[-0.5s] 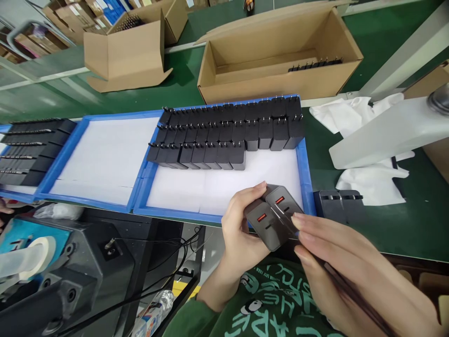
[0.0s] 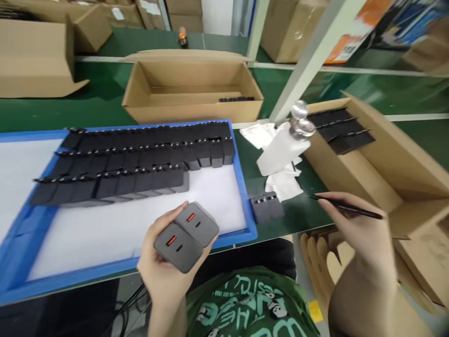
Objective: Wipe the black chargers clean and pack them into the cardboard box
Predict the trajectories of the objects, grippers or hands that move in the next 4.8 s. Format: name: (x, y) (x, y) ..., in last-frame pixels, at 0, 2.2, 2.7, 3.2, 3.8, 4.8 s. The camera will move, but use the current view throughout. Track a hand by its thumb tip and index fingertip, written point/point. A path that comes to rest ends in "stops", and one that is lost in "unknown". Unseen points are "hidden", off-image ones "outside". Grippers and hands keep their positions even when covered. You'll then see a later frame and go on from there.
pair of black chargers: (186, 236) hidden hidden (183, 255) (207, 247) (237, 239)
black tweezers: (347, 207) hidden hidden hidden (308, 214) (309, 181)

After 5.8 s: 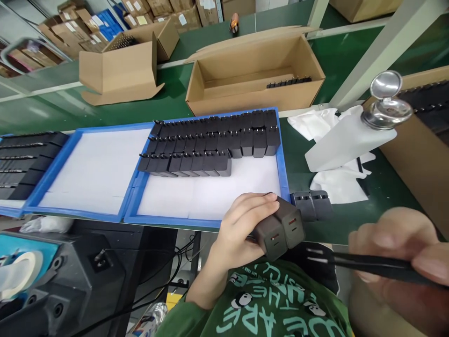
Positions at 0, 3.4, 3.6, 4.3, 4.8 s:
pair of black chargers: (279, 229) (356, 279) outside outside (401, 257)
left hand: (284, 235)/(282, 206) (339, 267)/(362, 236) (335, 283)/(347, 230) (303, 254)/(313, 221) (388, 285)/(384, 213)

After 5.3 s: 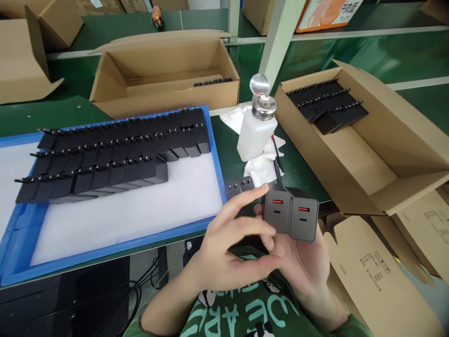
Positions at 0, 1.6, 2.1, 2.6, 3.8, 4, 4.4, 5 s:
pair of black chargers: (290, 214) (327, 220) (290, 248) (265, 240) (255, 230) (271, 234) (318, 208) (335, 141)
left hand: (280, 257)/(277, 229) (357, 322)/(393, 262) (292, 283)/(266, 207) (268, 258)/(231, 175) (250, 262)/(206, 183) (255, 248)/(227, 178) (276, 221)/(266, 160) (193, 195)/(184, 176)
right hand: (308, 206)/(279, 197) (352, 217)/(309, 201) (320, 226)/(277, 215) (289, 216)/(251, 212) (261, 270)/(271, 187) (269, 248)/(288, 196) (304, 222)/(341, 173) (335, 135)/(346, 127)

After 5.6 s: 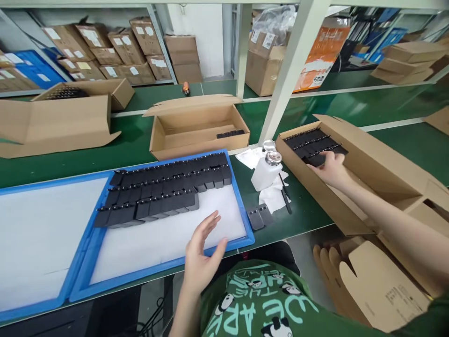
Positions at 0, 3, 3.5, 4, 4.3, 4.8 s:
white wiping cloth: (272, 198) hidden hidden (276, 207) (272, 208) (243, 215)

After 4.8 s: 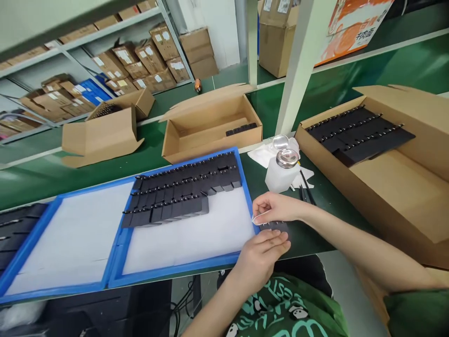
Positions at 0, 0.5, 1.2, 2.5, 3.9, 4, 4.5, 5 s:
pair of black chargers: (274, 229) (276, 229) (273, 229) (306, 248) hidden hidden (413, 155) (413, 155)
row of four black chargers: (185, 208) (185, 208) (185, 208) (185, 208) (185, 208) (185, 208) (182, 209) (240, 246)
white wiping cloth: (260, 218) (297, 213) (299, 210) stops
left hand: (280, 247)/(292, 244) (270, 248)/(263, 222) (263, 244)/(260, 206) (303, 276)/(279, 213) (180, 225)/(170, 207) (181, 220)/(174, 201) (183, 217)/(180, 202) (224, 255)/(224, 242)
right hand: (254, 224)/(261, 220) (307, 213)/(301, 208) (261, 241)/(280, 213) (321, 232)/(270, 218) unknown

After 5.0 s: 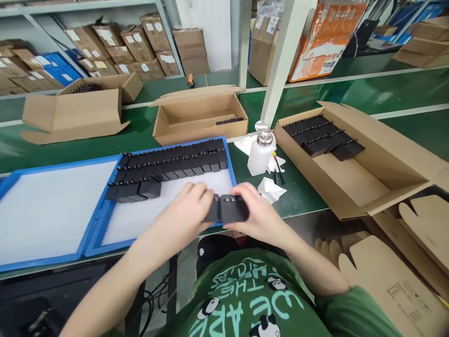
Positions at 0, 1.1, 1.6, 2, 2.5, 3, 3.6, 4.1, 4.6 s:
row of four black chargers: (223, 208) (267, 202) stops
white wiping cloth: (271, 190) (271, 190) (274, 175) (288, 164) (279, 187) (275, 180) (280, 188) (278, 136) (319, 167)
left hand: (209, 213)/(210, 201) (263, 221)/(258, 185) (248, 218)/(240, 188) (242, 215)/(237, 190) (270, 180)/(267, 184) (265, 172)/(260, 174) (262, 181)/(260, 181) (240, 203)/(244, 199) (247, 219)/(240, 193)
right hand: (224, 222)/(228, 197) (286, 202)/(281, 182) (276, 169)/(277, 172) (289, 161)/(294, 164) (289, 180)/(287, 181) (289, 172)/(287, 174) (287, 188)/(282, 189) (281, 139)/(268, 136) (314, 172)/(295, 153)

